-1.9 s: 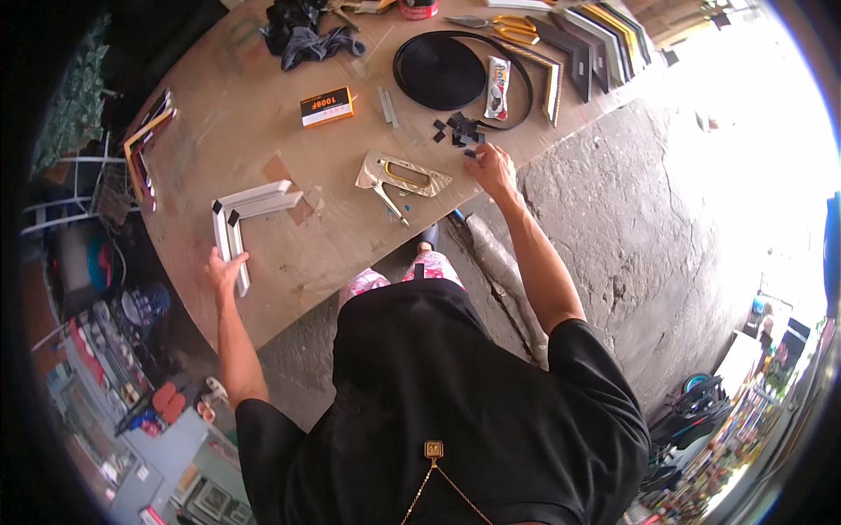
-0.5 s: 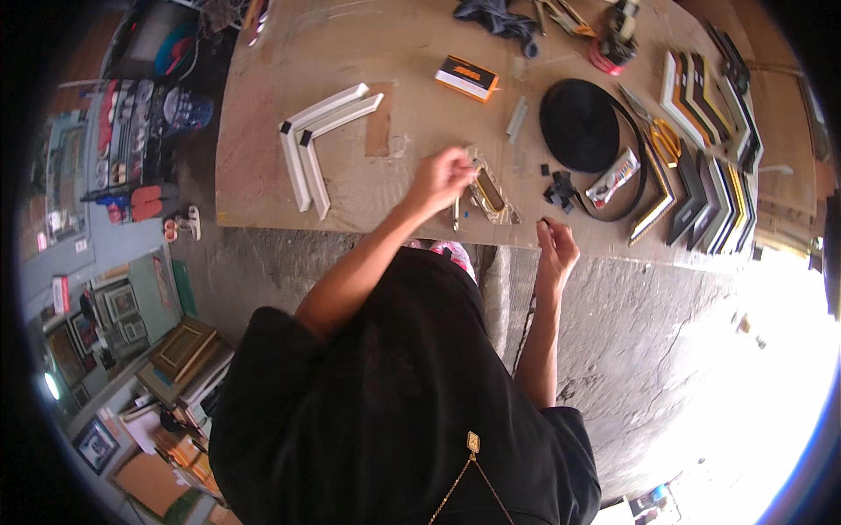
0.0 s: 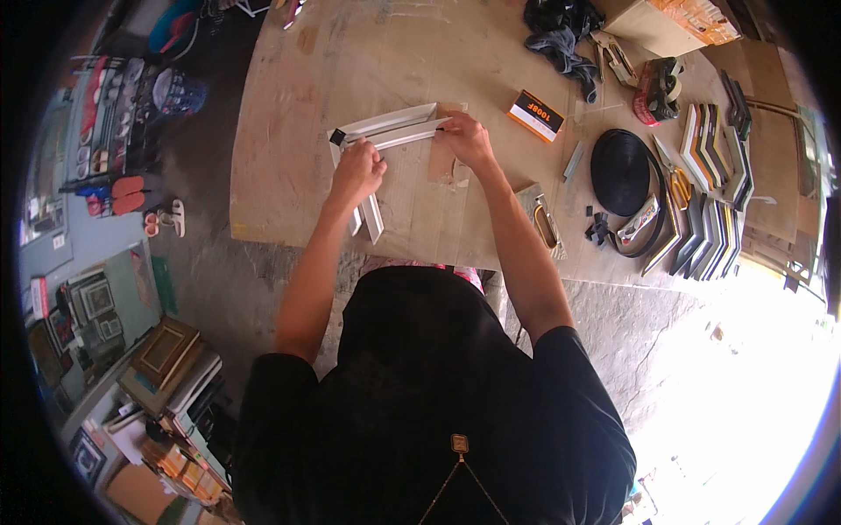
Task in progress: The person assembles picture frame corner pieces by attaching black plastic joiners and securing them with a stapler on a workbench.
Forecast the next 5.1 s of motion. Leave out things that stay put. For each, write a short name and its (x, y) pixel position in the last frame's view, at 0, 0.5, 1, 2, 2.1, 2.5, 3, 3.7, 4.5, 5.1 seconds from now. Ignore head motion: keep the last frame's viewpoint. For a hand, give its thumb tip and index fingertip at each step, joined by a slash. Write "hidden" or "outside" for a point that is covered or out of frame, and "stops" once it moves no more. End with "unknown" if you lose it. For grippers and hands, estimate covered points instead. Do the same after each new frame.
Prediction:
frame corner piece, white back and red-brown front: (378, 142) (379, 169) (399, 205) (402, 205) (411, 203) (391, 196) (393, 191) (409, 203) (418, 205) (420, 203)
metal staple gun: (540, 219) (540, 219) (540, 219) (540, 219) (540, 219) (540, 219) (540, 219) (533, 214) (558, 216) (489, 257)
small black joiner tab: (529, 211) (480, 168) (458, 173) (475, 215) (467, 232) (455, 241) (456, 231) (478, 227) (485, 231) (485, 232)
left hand: (381, 163)/(370, 160) (383, 165)/(371, 159) (382, 188)/(382, 186) (422, 160)/(403, 159) (427, 160)/(413, 151) (449, 241)/(449, 232) (448, 226)/(449, 219) (472, 223)/(472, 219) (479, 225)/(482, 222) (480, 226)/(482, 223)
right hand: (437, 134)/(441, 123) (477, 170)/(476, 165) (463, 169)/(457, 165) (477, 208)/(476, 195) (471, 227)/(466, 213) (457, 241)/(453, 208) (466, 244)/(464, 221) (536, 246)/(552, 212) (551, 234)/(560, 237) (474, 273)/(489, 263)

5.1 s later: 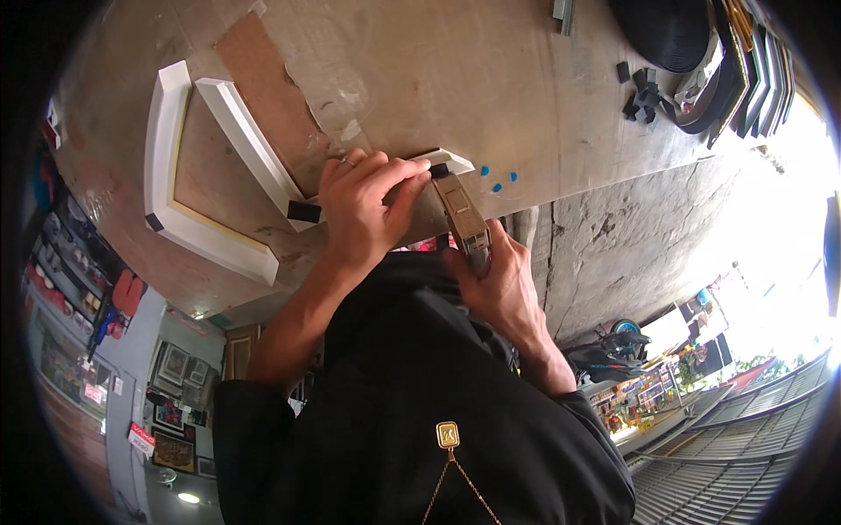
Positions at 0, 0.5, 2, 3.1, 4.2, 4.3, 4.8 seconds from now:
frame corner piece, white back and red-brown front: (304, 211) (299, 211) (331, 213) (453, 123) stops
metal staple gun: (463, 217) (461, 219) (582, 150) (577, 141) (464, 250) (438, 259) (406, 257)
small black joiner tab: (439, 171) (438, 170) (458, 145) (344, 3) stops
small black joiner tab: hidden hidden (250, 183) (357, 195) (369, 208) stops
left hand: (424, 174)/(424, 167) (425, 165)/(420, 161) (271, 187)/(289, 163) (351, 197)/(350, 171) (356, 206)/(357, 189) stops
right hand: (449, 252)/(468, 218) (457, 259)/(472, 235) (586, 190)/(602, 188) (570, 178)/(584, 158) (465, 287)/(486, 251) (446, 296)/(464, 257) (418, 293)/(432, 259)

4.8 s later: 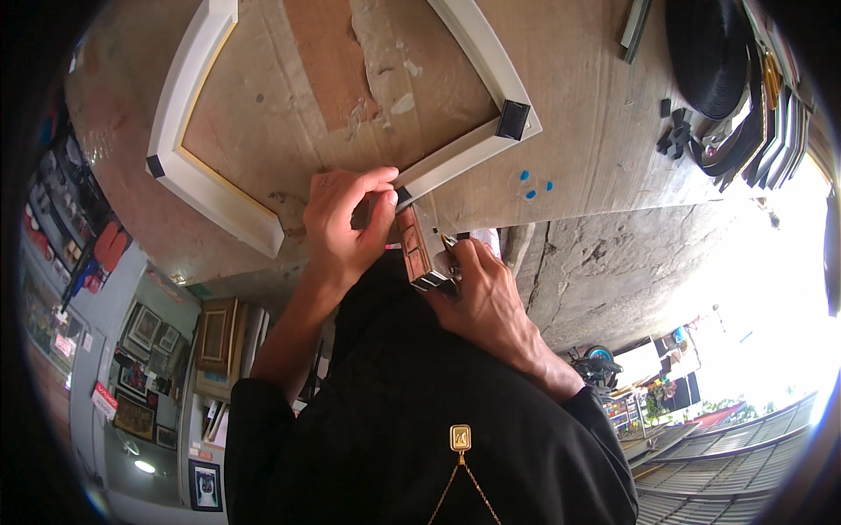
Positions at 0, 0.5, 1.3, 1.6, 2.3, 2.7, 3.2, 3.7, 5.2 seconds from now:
frame corner piece, white back and red-brown front: (513, 121) (513, 121) (513, 121) (515, 118) (729, 399) (792, 396) (808, 176) (740, 6) hidden
metal staple gun: (424, 249) (422, 242) (425, 236) (560, 186) (566, 159) stops
left hand: (387, 192)/(392, 172) (390, 192)/(397, 176) (392, 177)/(395, 163) (415, 182)/(410, 148) (470, 411)/(464, 349) (609, 427)/(643, 359) (717, 247)/(719, 185) (688, 168)/(679, 140) (453, 229)/(411, 223)
right hand: (431, 289)/(451, 256) (424, 283)/(449, 249) (429, 263)/(454, 251) (527, 202)/(561, 205) (668, 215)/(702, 158) (751, 313)/(770, 284) (781, 222)/(798, 198) (750, 42)/(752, 29) (686, 156)/(693, 149)

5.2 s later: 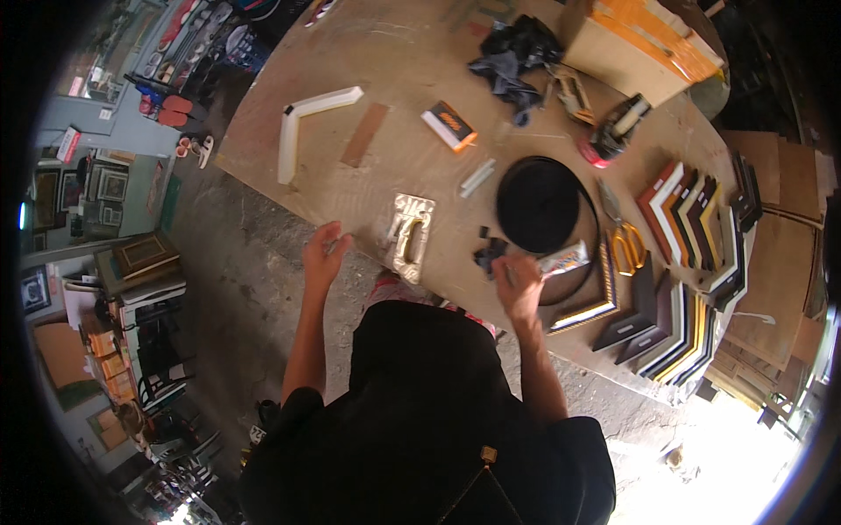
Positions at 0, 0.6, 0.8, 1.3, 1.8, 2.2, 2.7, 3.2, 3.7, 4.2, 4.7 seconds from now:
frame corner piece, white back and pale yellow front: (290, 112) (307, 117) (344, 120) (373, 151) (339, 133) (350, 127) (344, 121) stops
metal staple gun: (410, 236) (410, 236) (410, 236) (410, 236) (410, 236) (410, 236) (410, 236) (417, 224) (454, 235) stops
small black joiner tab: hidden hidden hidden hidden (516, 268) (495, 264) (360, 198) (368, 191) (371, 193) stops
left hand: (346, 236)/(334, 222) (307, 155)/(306, 151) (308, 166)/(323, 163) (345, 193)/(347, 179) (327, 182)/(314, 157) (313, 154)/(315, 134) (352, 198)/(359, 195) (364, 190)/(366, 192) (368, 192)/(368, 195) stops
right hand: (495, 266)/(501, 261) (407, 251)/(427, 226) (409, 247)/(427, 222) (478, 270)/(494, 268) (509, 274)/(517, 270) (495, 268)/(498, 266) (364, 208)/(363, 204) (397, 249)/(413, 220) (438, 251)/(457, 244) (441, 247)/(455, 247) (435, 253)/(457, 253)

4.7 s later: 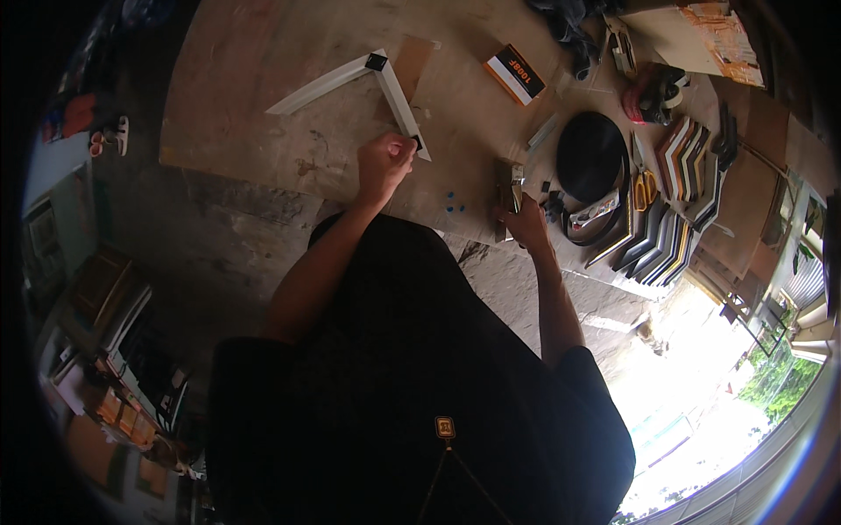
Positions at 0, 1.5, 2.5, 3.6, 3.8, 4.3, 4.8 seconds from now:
frame corner piece, white back and pale yellow front: (376, 62) (376, 62) (376, 62) (320, 109) (318, 120) (328, 118) (344, 173)
metal staple gun: (510, 190) (468, 143) (468, 143) (462, 186) stops
small black joiner tab: (417, 142) (426, 140) (425, 137) (368, 29) (340, 30) (341, 34) (287, 118)
small black joiner tab: hidden hidden hidden hidden hidden (549, 211) (498, 199)
left hand: (414, 142)/(411, 149) (428, 141)/(422, 146) (428, 142)/(424, 141) (357, 131)/(320, 121) (369, 127)/(329, 126) (377, 142)/(372, 122) (411, 151)/(404, 142)
right hand: (496, 209)/(511, 203) (502, 140)/(488, 130) (489, 139)/(482, 129) (482, 205)/(500, 201) (540, 218)/(552, 218) (549, 217)/(555, 213) (501, 207)/(507, 201)

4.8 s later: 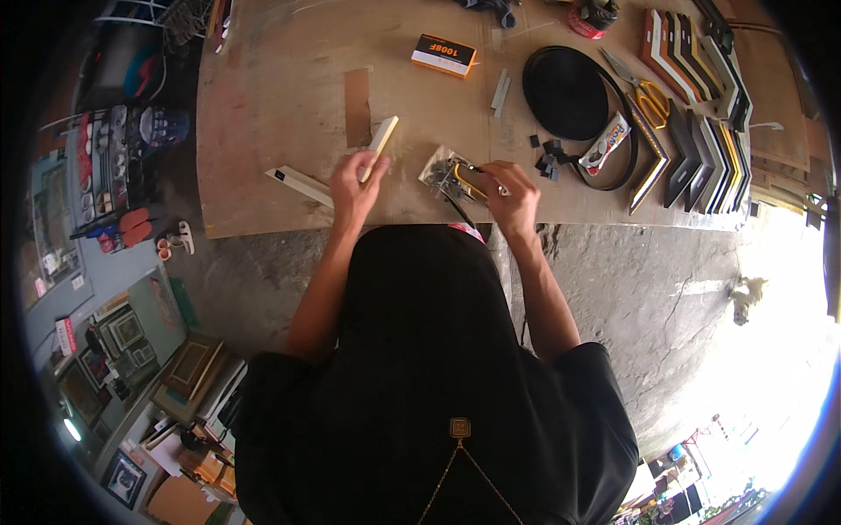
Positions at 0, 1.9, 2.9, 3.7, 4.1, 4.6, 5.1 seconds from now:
metal staple gun: (455, 177) (473, 166) (418, 166) (416, 161) (428, 162) (442, 164) (449, 177)
small black joiner tab: (476, 169) (390, 143) (395, 147) (396, 148) (396, 146) (381, 135) (381, 135)
left hand: (385, 162)/(379, 158) (385, 142)/(388, 136) (387, 147)/(390, 139) (389, 148)/(392, 139) (388, 147)/(392, 139) (350, 140)/(355, 130) (362, 198)/(359, 183)
right hand: (484, 177)/(484, 167) (467, 189)/(487, 200) (434, 192)/(436, 171) (436, 180)/(434, 167) (429, 180)/(444, 171) (425, 185)/(447, 168) (358, 213)/(366, 196)

